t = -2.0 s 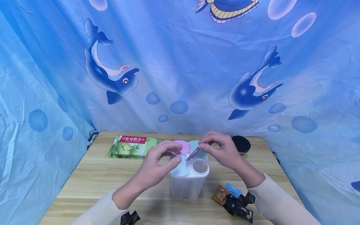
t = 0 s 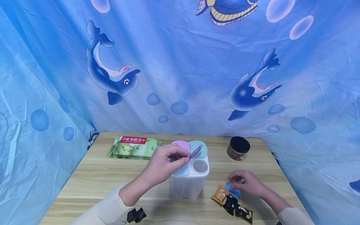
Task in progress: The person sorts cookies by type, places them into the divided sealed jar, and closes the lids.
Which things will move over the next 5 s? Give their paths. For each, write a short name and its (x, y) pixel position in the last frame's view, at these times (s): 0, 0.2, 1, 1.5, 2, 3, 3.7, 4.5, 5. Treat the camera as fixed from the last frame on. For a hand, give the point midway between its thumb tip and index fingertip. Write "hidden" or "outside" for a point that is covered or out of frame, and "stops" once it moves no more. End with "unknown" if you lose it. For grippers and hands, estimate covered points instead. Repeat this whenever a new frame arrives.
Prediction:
blue cookie packet: (233, 191) (232, 190) (234, 191) (234, 181) (224, 160) (201, 164) hidden hidden hidden
right hand: (227, 184) (226, 187) (227, 190) (228, 179) (224, 157) (202, 161) (199, 166) (217, 176) (217, 186)

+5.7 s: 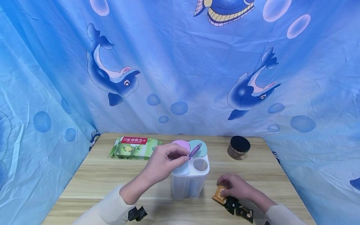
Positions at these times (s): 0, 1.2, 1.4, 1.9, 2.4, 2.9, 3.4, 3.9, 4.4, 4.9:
orange cookie packet: (220, 194) (219, 181) (220, 172) (216, 157) (205, 158) (200, 162) (199, 165) hidden hidden hidden
right hand: (216, 191) (216, 178) (218, 169) (220, 154) (207, 155) (199, 161) (196, 167) (194, 168) (206, 162) (224, 175)

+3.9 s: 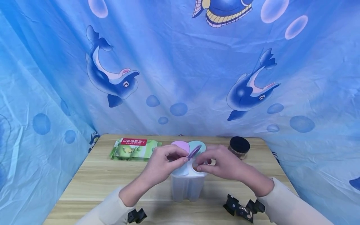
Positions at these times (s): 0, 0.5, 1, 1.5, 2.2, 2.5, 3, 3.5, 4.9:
black cookie packet: (231, 204) (231, 204) (231, 204) (231, 204) (229, 204) (229, 204) (228, 204) (228, 202) (208, 157)
right hand: (194, 169) (205, 163) (223, 175) (228, 190) (226, 200) (227, 202) (226, 202) (226, 200) (212, 154)

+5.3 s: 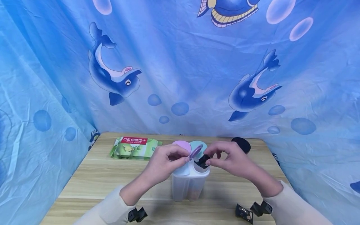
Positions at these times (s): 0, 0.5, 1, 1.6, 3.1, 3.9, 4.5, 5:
black cookie packet with printed picture: (244, 214) (244, 214) (244, 214) (244, 214) (244, 213) (243, 210) (237, 184) (225, 161)
right hand: (202, 160) (196, 169) (197, 168) (226, 171) (242, 212) (241, 210) (233, 183) (225, 161)

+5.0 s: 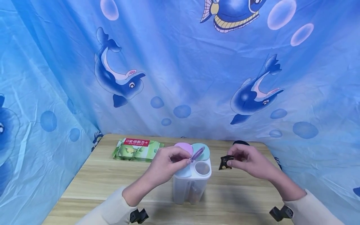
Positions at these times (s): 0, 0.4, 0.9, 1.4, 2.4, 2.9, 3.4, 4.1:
purple flip lid of the jar: (197, 154) (198, 153) (198, 153) (199, 153) (199, 153) (199, 153) (202, 160) (203, 166)
black cookie packet with printed picture: (227, 162) (216, 156) (206, 162) (205, 164) hidden hidden hidden hidden
left hand: (188, 161) (188, 161) (189, 160) (189, 160) (189, 160) (189, 161) (177, 151) (174, 154)
right hand: (227, 163) (217, 156) (207, 162) (204, 165) (205, 151) (202, 148) (209, 158) (211, 168)

